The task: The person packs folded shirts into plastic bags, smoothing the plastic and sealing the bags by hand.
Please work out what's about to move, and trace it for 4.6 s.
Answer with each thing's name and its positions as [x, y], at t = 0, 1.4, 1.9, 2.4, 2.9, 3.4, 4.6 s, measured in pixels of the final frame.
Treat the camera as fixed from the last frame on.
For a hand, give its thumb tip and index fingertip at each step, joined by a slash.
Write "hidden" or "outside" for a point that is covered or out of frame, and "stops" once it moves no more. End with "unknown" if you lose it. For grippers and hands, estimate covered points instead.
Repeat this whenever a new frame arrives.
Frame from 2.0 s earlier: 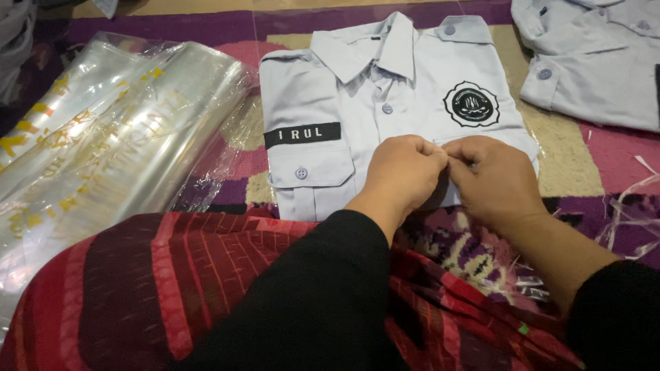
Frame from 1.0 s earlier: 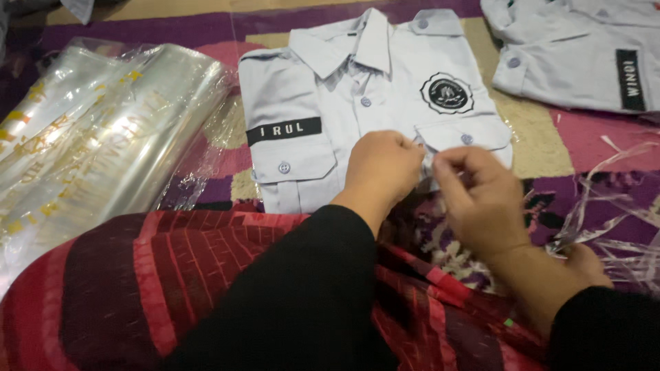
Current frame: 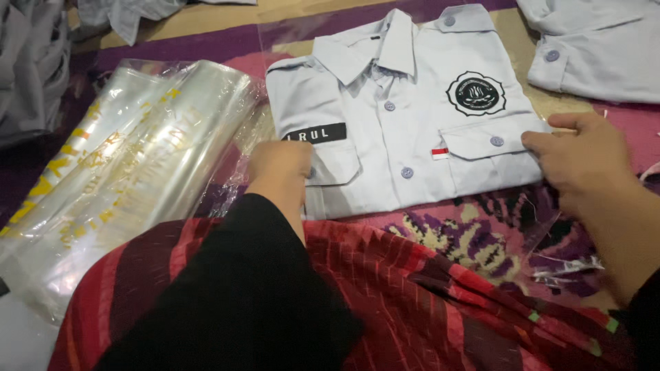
light blue shirt with IRUL name tag: [397, 118] [422, 133] [436, 137] [437, 101] [457, 130] [517, 123] [548, 139]
clear plastic bag: hidden hidden hidden [329, 119] [329, 119] [352, 86] [345, 97]
left hand: [300, 165]/[297, 166] [322, 139]/[289, 130] [346, 146]/[322, 144] [469, 89]/[427, 111] [417, 152]/[439, 136] [382, 150]/[369, 109] [367, 149]/[374, 151]
right hand: [521, 137]/[539, 123] [547, 149]/[572, 125] [529, 144]/[528, 132] [450, 142]/[438, 137] [486, 165]/[480, 82] [520, 111]/[578, 133] [565, 125]/[621, 127]

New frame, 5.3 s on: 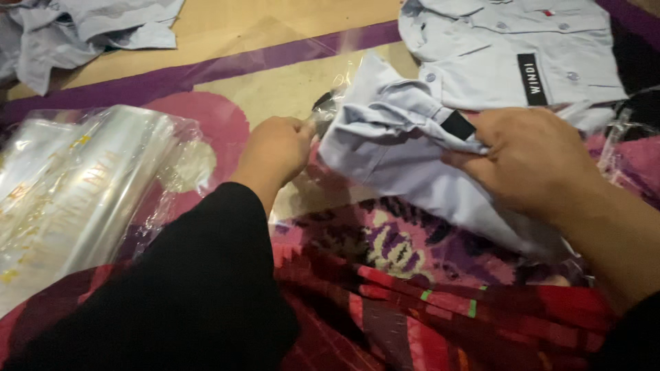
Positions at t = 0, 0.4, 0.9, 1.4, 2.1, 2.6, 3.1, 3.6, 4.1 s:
light blue shirt with IRUL name tag: [433, 149] [434, 160] [438, 180] [374, 168] [364, 181] [366, 184] [365, 182] [338, 166] [351, 157]
clear plastic bag: [294, 108] [321, 121] [354, 104] [303, 96] [326, 92] [321, 102] [312, 118] [295, 117] [320, 117]
left hand: [312, 119]/[307, 151] [330, 119]/[339, 100] [394, 116]/[411, 82] [302, 97]/[210, 140] [281, 110]/[251, 123] [326, 145]/[269, 161] [252, 131]/[251, 160] [256, 133]/[266, 145] [234, 125]/[278, 144]
right hand: [441, 153]/[463, 155] [433, 150]/[452, 147] [407, 128]/[442, 137] [366, 135]/[392, 150] [397, 122]/[397, 129] [351, 128]/[382, 128] [368, 139]/[377, 142] [324, 111]/[342, 113] [387, 106]/[367, 66]

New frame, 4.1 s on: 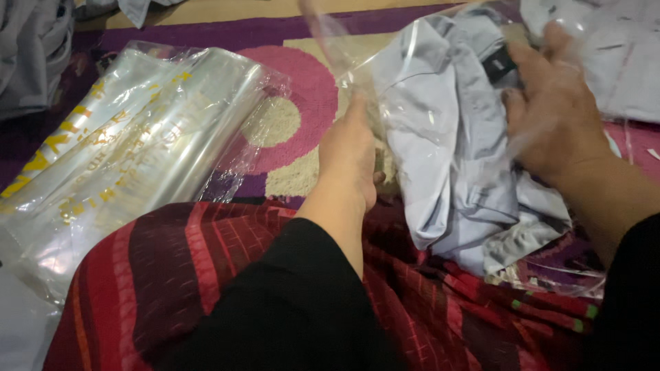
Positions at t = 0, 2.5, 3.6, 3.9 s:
light blue shirt with IRUL name tag: [459, 144] [425, 132] [421, 132] [433, 152]
clear plastic bag: [443, 93] [411, 120] [416, 123] [426, 124]
left hand: [349, 86]/[378, 116] [348, 112]/[317, 140] [336, 106]/[328, 139] [339, 116]/[325, 146]
right hand: [512, 93]/[501, 44] [350, 162]/[342, 131] [388, 204]/[388, 162] [418, 197]/[437, 137]

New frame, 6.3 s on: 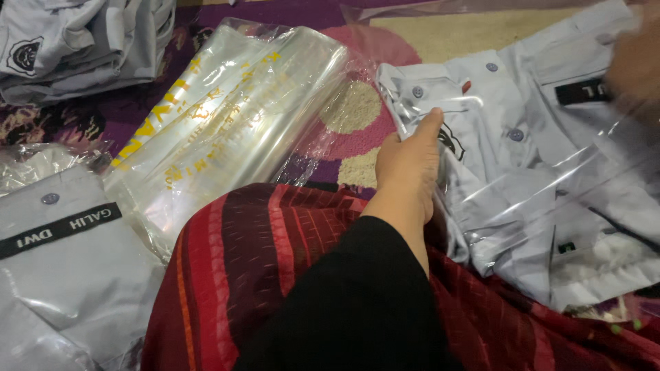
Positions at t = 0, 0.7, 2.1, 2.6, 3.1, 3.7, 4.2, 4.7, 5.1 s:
light blue shirt with IRUL name tag: [526, 155] [522, 130] [520, 120] [525, 112] [530, 115] [539, 107] [538, 114] [537, 94] [563, 101]
clear plastic bag: [510, 129] [505, 115] [530, 132] [528, 126] [533, 129] [548, 127] [556, 134] [549, 114] [554, 124]
left hand: [445, 110]/[419, 134] [394, 98]/[414, 138] [443, 114]/[442, 138] [440, 120]/[436, 139] [433, 117]/[437, 147] [461, 130]/[417, 153] [441, 130]/[416, 157] [439, 137]/[437, 140] [453, 163]/[437, 114]

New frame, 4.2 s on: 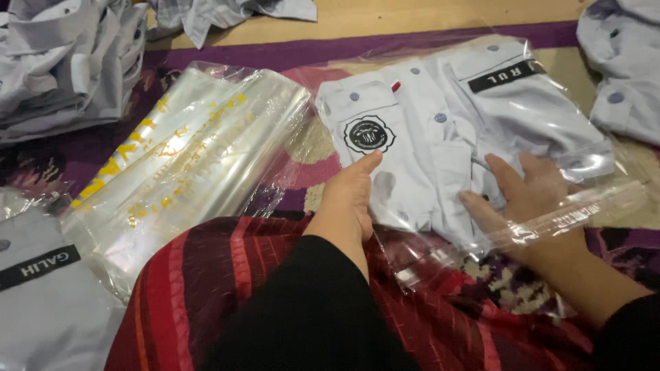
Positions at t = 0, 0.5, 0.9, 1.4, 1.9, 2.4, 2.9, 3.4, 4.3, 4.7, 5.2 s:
light blue shirt with IRUL name tag: [459, 134] [454, 118] [469, 123] [465, 99] [453, 93] outside [427, 84] [421, 86] [427, 54] stops
clear plastic bag: [469, 149] [461, 134] [471, 142] [487, 100] [484, 78] outside [434, 97] [429, 103] [441, 78] [442, 83] [440, 71]
left hand: [384, 152]/[369, 177] [383, 158]/[384, 161] [396, 180]/[380, 138] [592, 53]/[548, 101] [555, 91]/[513, 71] outside [321, 161]/[314, 164] [342, 158]/[336, 167] [355, 153]/[333, 140] [455, 222]/[446, 188] [425, 198]/[423, 175]
right hand: [465, 194]/[492, 157] [530, 185]/[536, 165] [625, 161]/[622, 144] [590, 141]/[590, 141] [604, 158]/[571, 149] [636, 31]/[602, 37] [546, 153]/[558, 143] [529, 139]/[531, 149] [620, 127]/[605, 136] [471, 173]/[471, 126] [459, 135]/[466, 84]

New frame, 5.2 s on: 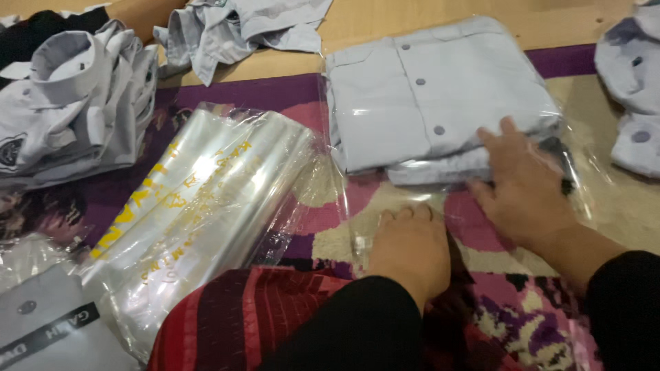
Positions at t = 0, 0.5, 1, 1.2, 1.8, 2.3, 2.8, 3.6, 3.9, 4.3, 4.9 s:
light blue shirt with IRUL name tag: [438, 103] [434, 127] [444, 141] [452, 156] [455, 152] [458, 157] [454, 154] [449, 145] [437, 128] [445, 130] [441, 133]
clear plastic bag: [449, 129] [438, 147] [446, 158] [457, 172] [462, 172] [466, 177] [459, 177] [455, 174] [445, 162] [456, 170] [451, 170]
left hand: [438, 257]/[435, 227] [458, 256]/[444, 204] [486, 283]/[442, 232] [487, 290]/[444, 251] [471, 295]/[451, 236] [485, 251]/[412, 203] [486, 266]/[411, 209] [490, 338]/[470, 259] [487, 308]/[473, 275] [390, 192]/[382, 189] [347, 199]/[330, 212]
right hand: [471, 187]/[476, 134] [460, 174]/[447, 153] [476, 209]/[457, 193] [483, 228]/[461, 212] [552, 237]/[576, 207] [528, 214]/[544, 193] [541, 206]/[563, 180] [465, 224]/[436, 188] [454, 204]/[431, 167] [580, 235]/[577, 246] [561, 181]/[570, 195]

